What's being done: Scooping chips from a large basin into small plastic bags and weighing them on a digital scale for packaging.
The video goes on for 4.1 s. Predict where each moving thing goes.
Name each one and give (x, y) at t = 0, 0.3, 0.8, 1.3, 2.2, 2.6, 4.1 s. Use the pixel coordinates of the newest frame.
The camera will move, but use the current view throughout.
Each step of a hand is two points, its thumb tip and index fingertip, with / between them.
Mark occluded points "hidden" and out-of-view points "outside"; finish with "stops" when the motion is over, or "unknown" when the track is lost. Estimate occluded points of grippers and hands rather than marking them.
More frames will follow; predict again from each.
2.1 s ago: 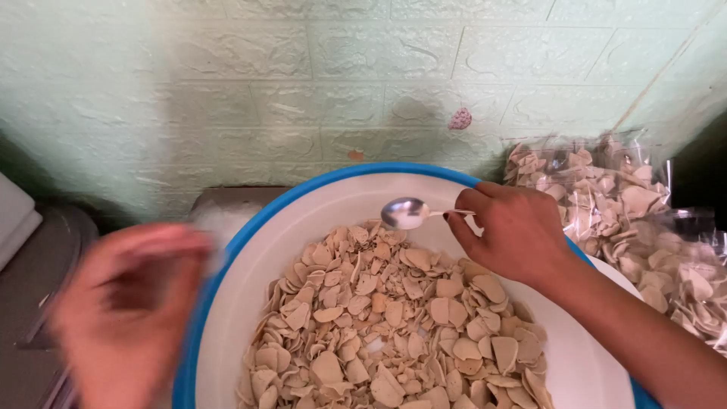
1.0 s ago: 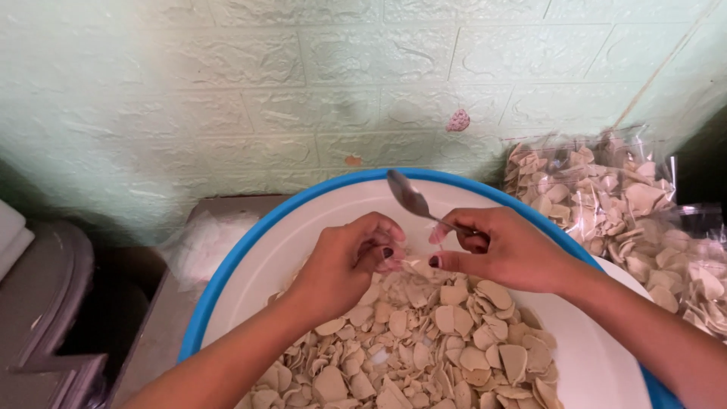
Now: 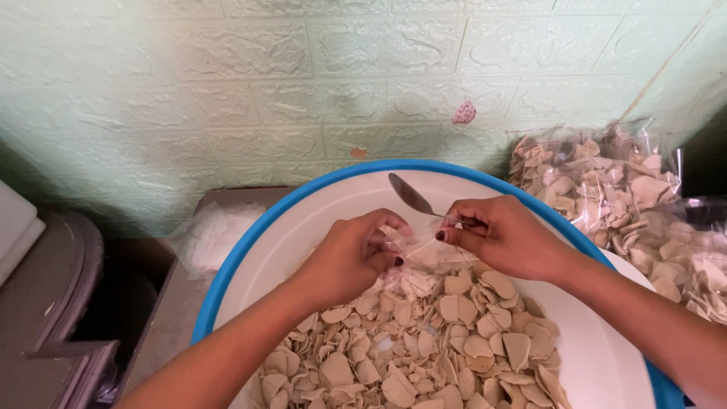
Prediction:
metal spoon: (433, 212) (436, 202) (439, 207) (427, 224) (431, 221) (420, 246) (462, 235)
small clear plastic bag: (416, 257) (417, 258) (413, 250) (406, 263) (411, 267) (397, 295) (383, 224)
left hand: (396, 261)/(405, 234) (398, 271)/(402, 235) (400, 267)/(399, 231) (400, 282)/(404, 231) (390, 302)/(409, 241) (398, 290)/(430, 284) (387, 269)/(390, 242)
right hand: (442, 233)/(452, 241) (443, 241)/(458, 227) (427, 249)/(463, 247) (423, 276)/(412, 242) (445, 281)/(418, 232) (440, 308)/(409, 260) (491, 215)/(497, 228)

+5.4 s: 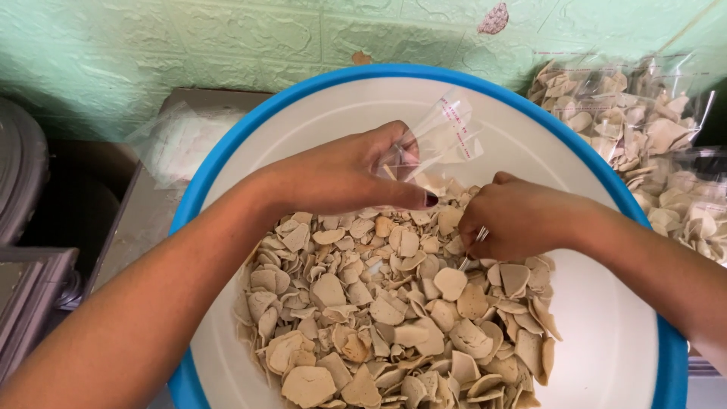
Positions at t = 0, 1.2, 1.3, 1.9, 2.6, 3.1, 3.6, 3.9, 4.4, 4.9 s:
metal spoon: (467, 260) (439, 289) (438, 280) (432, 293) (485, 168) (463, 171) (443, 160) (443, 153) (443, 164) (433, 159)
small clear plastic bag: (425, 148) (425, 158) (426, 157) (424, 156) (391, 138) (408, 197) (417, 188) (422, 167) (429, 167) (428, 174)
left hand: (429, 200)/(417, 171) (424, 204)/(414, 178) (422, 204)/(413, 176) (424, 206)/(412, 174) (405, 184)/(393, 152) (427, 221)/(432, 195) (420, 202)/(430, 172) (408, 215)/(419, 148) (420, 176)/(417, 154) (412, 211)/(430, 172)
right hand: (473, 248)/(479, 256) (456, 263)/(455, 263) (454, 255)/(456, 254) (445, 277)/(451, 277) (508, 138)/(524, 161) (486, 144)/(508, 168) (485, 155)/(487, 152) (487, 148)/(489, 146) (484, 161)/(483, 156) (478, 156)/(479, 152)

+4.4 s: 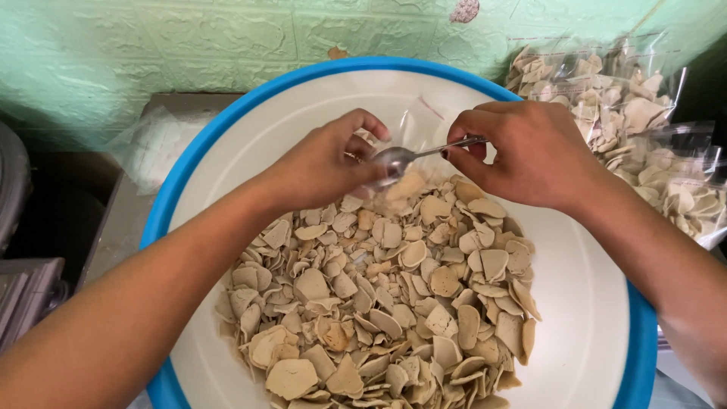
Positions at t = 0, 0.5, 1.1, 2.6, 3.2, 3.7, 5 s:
metal spoon: (416, 156) (404, 151) (463, 82) (442, 218) (467, 156) (437, 159) (434, 188)
small clear plastic bag: (400, 159) (398, 166) (392, 140) (388, 138) (384, 189) (396, 178) (401, 112)
left hand: (391, 169)/(388, 147) (384, 204)/(402, 165) (380, 186)/(392, 147) (382, 186)/(386, 143) (371, 227)/(385, 166) (383, 229)/(412, 156) (392, 183)/(408, 121)
right hand: (455, 150)/(454, 146) (446, 145)/(448, 142) (495, 85)/(509, 89) (441, 196)/(482, 206) (491, 126)/(528, 151) (447, 156)/(467, 155) (461, 174)/(470, 167)

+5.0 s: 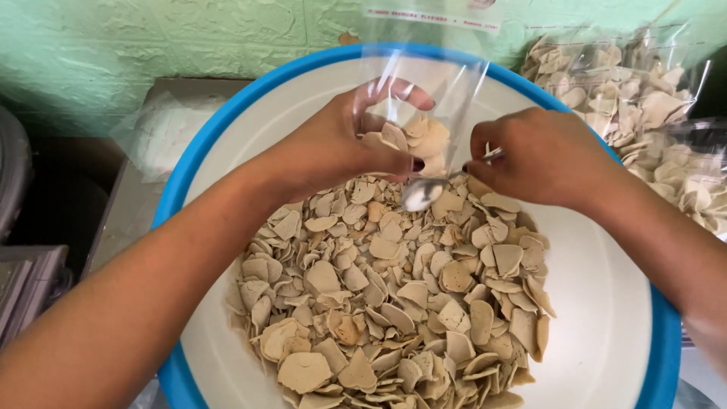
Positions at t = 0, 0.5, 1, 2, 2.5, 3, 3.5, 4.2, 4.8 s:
metal spoon: (445, 181) (427, 217) (409, 229) (435, 251) (476, 151) (441, 141) (495, 39) (456, 213) (447, 239)
small clear plastic bag: (418, 100) (418, 109) (417, 112) (413, 116) (398, 161) (410, 176) (425, 106) (431, 117) (435, 115)
left hand: (407, 174)/(425, 110) (412, 179)/(415, 126) (407, 183)/(413, 130) (402, 184)/(403, 136) (368, 213)/(386, 166) (388, 226)/(392, 193) (413, 184)/(433, 103) (425, 183)/(433, 126) (422, 182)/(430, 128)
right hand: (474, 167)/(482, 160) (445, 205)/(461, 198) (432, 218)/(446, 216) (436, 223)/(462, 229) (509, 106)/(533, 132) (491, 123)/(495, 132) (554, 59)/(560, 57) (472, 182)/(499, 184) (447, 237)/(466, 229)

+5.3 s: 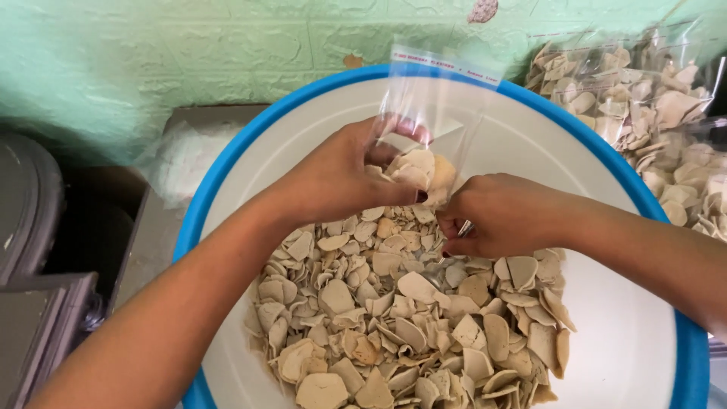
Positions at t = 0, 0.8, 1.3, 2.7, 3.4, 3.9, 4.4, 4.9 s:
metal spoon: (445, 257) (445, 270) (447, 281) (488, 175) (439, 163) (501, 43) (469, 164) (448, 247)
small clear plastic bag: (429, 134) (419, 127) (419, 130) (397, 171) (421, 186) (424, 146) (411, 123) (413, 120)
left hand: (422, 197)/(426, 143) (418, 191)/(418, 143) (417, 190)/(416, 142) (385, 225)/(391, 143) (402, 238)/(416, 195) (413, 216)/(427, 158) (411, 190)/(410, 129) (417, 188)/(421, 146)
right hand: (449, 251)/(463, 244) (451, 262)/(462, 260) (460, 264)/(468, 261) (500, 131)/(535, 151) (484, 156)/(485, 147) (556, 60)/(570, 57) (486, 158)/(504, 149) (464, 227)/(478, 211)

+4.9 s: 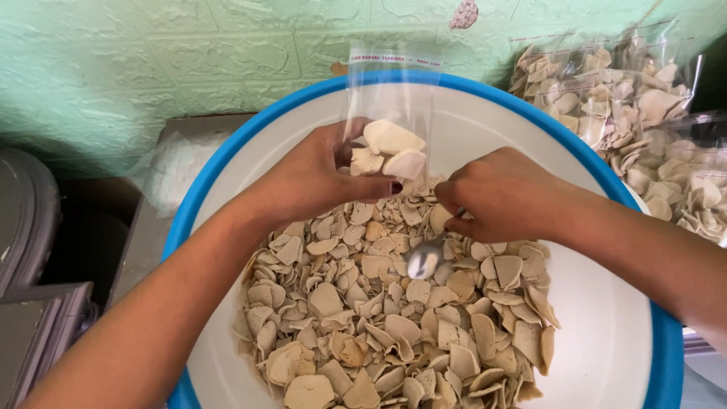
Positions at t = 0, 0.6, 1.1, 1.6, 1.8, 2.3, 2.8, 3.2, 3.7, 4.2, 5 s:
metal spoon: (435, 248) (417, 284) (420, 286) (457, 206) (465, 176) (425, 157) (524, 7) (449, 137) (427, 211) (403, 238) (413, 255)
small clear plastic bag: (390, 125) (393, 125) (390, 122) (383, 144) (384, 165) (396, 190) (383, 119) (390, 129) (394, 136) (393, 136) (380, 126)
left hand: (396, 191)/(400, 149) (396, 190)/(396, 161) (395, 187)/(399, 151) (386, 206)/(383, 162) (368, 223)/(374, 188) (384, 238)/(387, 213) (399, 178)/(399, 114) (407, 192)/(410, 147) (412, 192)/(410, 151) (410, 190)/(407, 146) (401, 179)/(391, 135)
right hand: (450, 228)/(462, 211) (431, 263)/(437, 252) (428, 270)/(441, 256) (460, 173)/(490, 172) (483, 127)/(502, 147) (468, 150)/(474, 140) (563, 40)/(572, 42) (487, 132)/(482, 136) (451, 186)/(471, 186) (426, 223)/(449, 215) (424, 233)/(440, 228)

